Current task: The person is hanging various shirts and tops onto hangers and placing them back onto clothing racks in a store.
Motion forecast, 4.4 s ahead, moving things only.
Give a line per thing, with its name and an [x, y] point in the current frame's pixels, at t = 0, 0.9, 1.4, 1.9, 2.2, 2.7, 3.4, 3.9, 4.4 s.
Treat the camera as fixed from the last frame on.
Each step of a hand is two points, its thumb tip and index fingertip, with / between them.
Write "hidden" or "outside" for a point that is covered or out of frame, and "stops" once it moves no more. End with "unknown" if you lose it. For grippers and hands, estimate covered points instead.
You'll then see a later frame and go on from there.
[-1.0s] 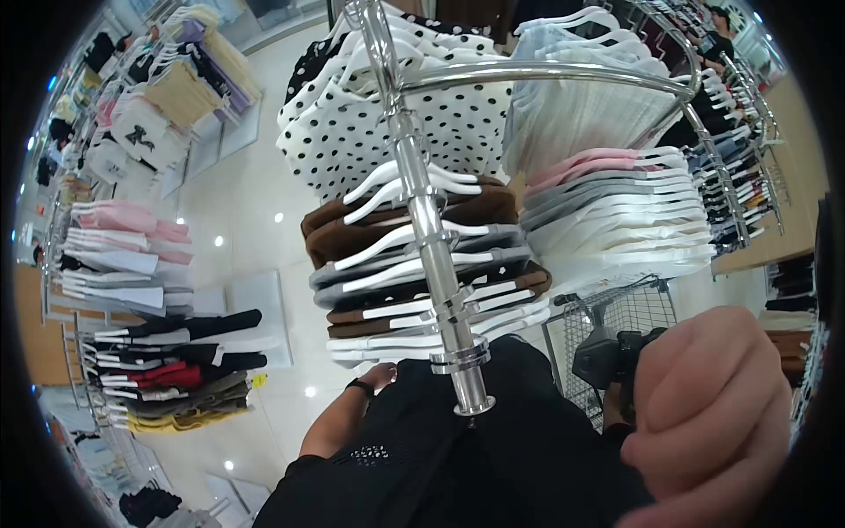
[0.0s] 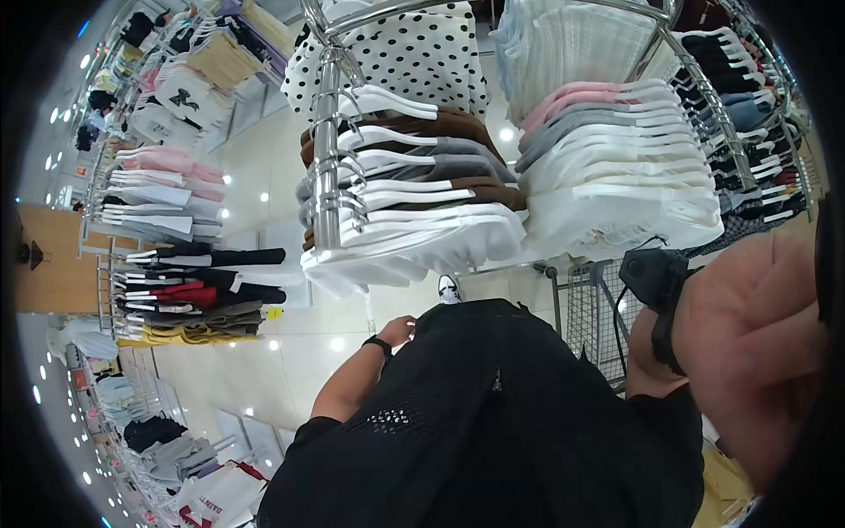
gray wire shopping cart: [601, 323] [601, 323] [601, 323] [601, 323] [644, 380] [644, 380] [642, 378] [642, 384] [637, 385]
left hand: [412, 334]/[418, 327] [352, 242]/[341, 216] [362, 264]/[353, 242] [412, 354]/[413, 350] [417, 396]/[414, 394] [428, 418]/[421, 413] [428, 415]/[424, 412] [420, 417]/[418, 414] [416, 405]/[415, 404]

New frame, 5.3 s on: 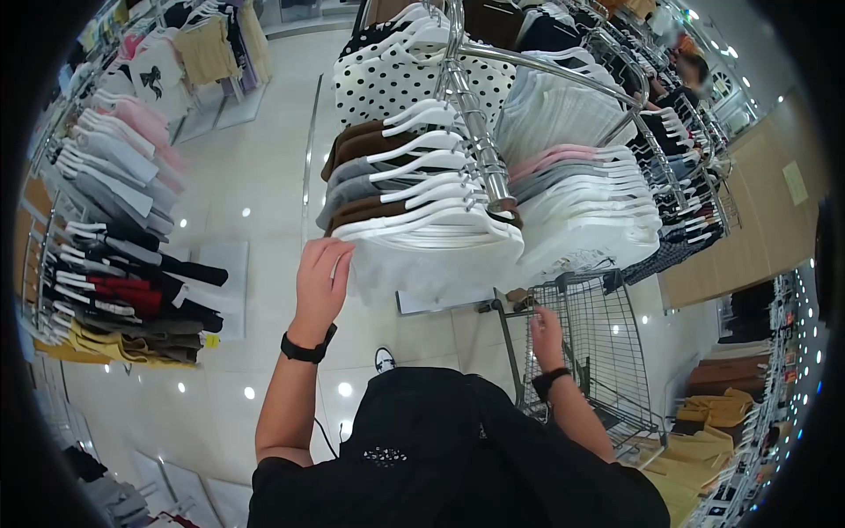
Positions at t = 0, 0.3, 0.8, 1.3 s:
plain white top on a white hanger: [425, 261] [437, 263] [430, 270] [419, 281]
left hand: [348, 255]/[349, 243] [361, 246]/[366, 227] [346, 252]/[353, 241] [333, 253]/[338, 252]
right hand: [534, 321]/[538, 306] [522, 250]/[527, 229] [515, 257]/[515, 248] [506, 262]/[507, 261]

